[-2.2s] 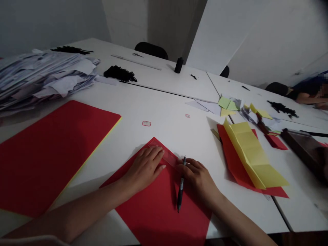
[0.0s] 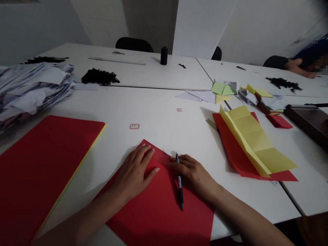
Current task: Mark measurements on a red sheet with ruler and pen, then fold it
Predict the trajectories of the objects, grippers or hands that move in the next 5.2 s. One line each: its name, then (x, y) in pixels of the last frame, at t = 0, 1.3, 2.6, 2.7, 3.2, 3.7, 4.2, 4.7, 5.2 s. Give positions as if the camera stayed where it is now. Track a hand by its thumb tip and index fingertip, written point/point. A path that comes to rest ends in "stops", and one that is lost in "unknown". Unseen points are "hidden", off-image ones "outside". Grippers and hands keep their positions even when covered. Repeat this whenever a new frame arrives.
red paper sheet: (155, 202) (155, 202) (155, 202) (155, 202) (155, 202) (155, 202) (155, 202) (148, 201) (142, 204)
black pen: (179, 181) (180, 181) (179, 139) (179, 139) (179, 139) (178, 140) (193, 140) (190, 186) (206, 197)
clear plastic ruler: (174, 166) (174, 166) (175, 165) (175, 165) (174, 165) (175, 166) (175, 167) (176, 169) (199, 182)
left hand: (156, 168)/(156, 150) (156, 167)/(158, 153) (156, 168)/(157, 153) (156, 168)/(157, 153) (156, 167)/(157, 153) (157, 167)/(158, 153) (156, 167)/(158, 153) (151, 165)/(147, 147) (146, 165)/(147, 152)
right hand: (179, 171)/(168, 166) (178, 171)/(168, 166) (163, 146)/(168, 147) (164, 146)/(168, 147) (165, 146)/(169, 148) (164, 146)/(169, 148) (172, 139)/(169, 137) (178, 181)/(168, 175) (196, 189)/(183, 181)

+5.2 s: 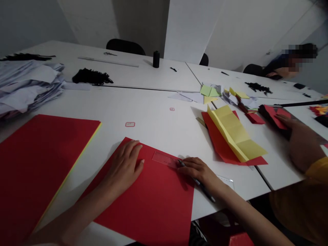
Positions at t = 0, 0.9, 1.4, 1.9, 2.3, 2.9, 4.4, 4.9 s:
black pen: (197, 181) (177, 165) (181, 166) (181, 166) (181, 166) (181, 166) (179, 140) (179, 140)
clear plastic ruler: (191, 169) (180, 161) (181, 160) (181, 160) (181, 161) (180, 161) (179, 163) (179, 163)
left hand: (143, 159)/(144, 147) (153, 166)/(153, 152) (153, 166)/(153, 150) (153, 166)/(154, 151) (153, 166)/(154, 150) (153, 165)/(155, 150) (153, 165)/(158, 155) (153, 165)/(158, 155)
right hand: (188, 175)/(177, 170) (167, 161)/(159, 158) (171, 162)/(163, 159) (172, 162)/(163, 158) (172, 161)/(163, 158) (172, 161)/(163, 158) (165, 147)/(168, 148) (165, 147)/(168, 148)

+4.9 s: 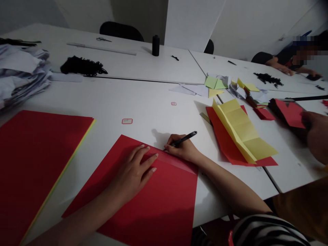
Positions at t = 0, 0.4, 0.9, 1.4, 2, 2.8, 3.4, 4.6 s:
red paper sheet: (137, 194) (137, 194) (137, 194) (126, 190) (126, 187) (124, 189) stops
black pen: (181, 140) (183, 138) (180, 161) (192, 182) (190, 171) (197, 176) (181, 183) (180, 179)
clear plastic ruler: (180, 165) (181, 164) (182, 163) (187, 171) (192, 167) stops
left hand: (152, 167)/(158, 156) (152, 167)/(158, 156) (152, 166)/(155, 152) (140, 164)/(151, 153) (141, 168)/(162, 162) (143, 168)/(163, 159) (143, 167)/(162, 157) (144, 166)/(161, 157)
right hand: (166, 148)/(168, 149) (167, 145)/(169, 147) (166, 158)/(156, 154) (178, 176)/(168, 172) (178, 167)/(166, 165) (187, 167)/(172, 167) (180, 171)/(170, 167) (180, 168)/(173, 166)

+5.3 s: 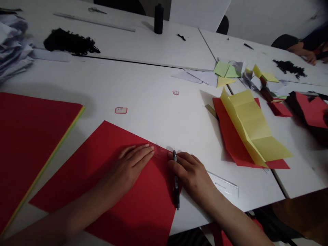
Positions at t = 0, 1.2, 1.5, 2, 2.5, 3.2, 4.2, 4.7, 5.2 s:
red paper sheet: (113, 186) (113, 186) (113, 186) (113, 186) (113, 186) (113, 186) (113, 186) (113, 202) (123, 190)
black pen: (176, 180) (177, 178) (207, 173) (213, 150) (200, 151) (199, 150) (195, 166) (182, 172) (186, 162)
clear plastic ruler: (191, 168) (192, 168) (192, 167) (192, 168) (192, 169) (191, 168) (194, 177) (192, 180) (204, 166)
left hand: (137, 161)/(158, 152) (151, 168)/(160, 156) (151, 168)/(161, 156) (152, 168)/(160, 156) (152, 168)/(161, 156) (152, 168)/(161, 156) (150, 171)/(159, 161) (148, 177)/(157, 164) (137, 171)/(130, 151)
right hand: (177, 166)/(168, 165) (176, 165)/(168, 163) (192, 155)/(188, 151) (191, 147)/(189, 147) (179, 151)/(184, 154) (179, 151)/(183, 153) (180, 156)/(176, 151) (173, 172)/(165, 158) (190, 157)/(177, 146)

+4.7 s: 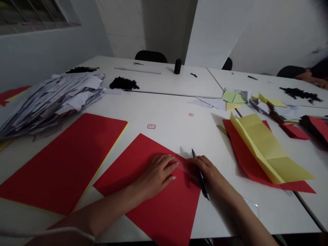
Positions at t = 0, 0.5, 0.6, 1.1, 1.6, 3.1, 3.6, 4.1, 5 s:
red paper sheet: (151, 187) (154, 184) (154, 189) (148, 193) (143, 190) (149, 176) stops
black pen: (200, 174) (203, 169) (204, 167) (201, 162) (191, 175) (207, 164) stops
clear plastic ruler: (210, 182) (220, 173) (223, 171) (220, 164) (206, 164) (213, 165) stops
left hand: (173, 176)/(180, 166) (163, 171)/(159, 154) (167, 173)/(164, 157) (171, 171)/(170, 164) (157, 182)/(169, 169) (177, 171)/(184, 162) stops
right hand: (193, 174)/(186, 162) (207, 165)/(195, 154) (210, 164)/(198, 153) (207, 158)/(196, 151) (193, 165)/(187, 162) (199, 166)/(200, 156) stops

